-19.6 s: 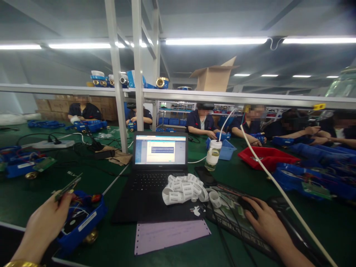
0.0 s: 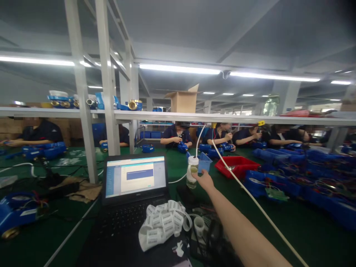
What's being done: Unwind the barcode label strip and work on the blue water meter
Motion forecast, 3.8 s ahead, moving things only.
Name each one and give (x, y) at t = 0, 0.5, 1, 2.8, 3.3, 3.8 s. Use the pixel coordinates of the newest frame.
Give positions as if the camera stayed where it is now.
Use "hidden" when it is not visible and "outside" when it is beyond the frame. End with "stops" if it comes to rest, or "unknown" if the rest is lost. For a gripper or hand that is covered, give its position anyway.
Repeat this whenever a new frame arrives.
glass tea jar with white lid and sleeve: (192, 172) (204, 185) (240, 223) hidden hidden outside

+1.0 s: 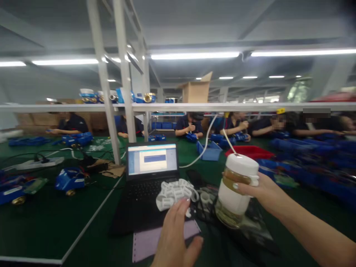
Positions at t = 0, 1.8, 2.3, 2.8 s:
glass tea jar with white lid and sleeve: (236, 191) hidden hidden (240, 231)

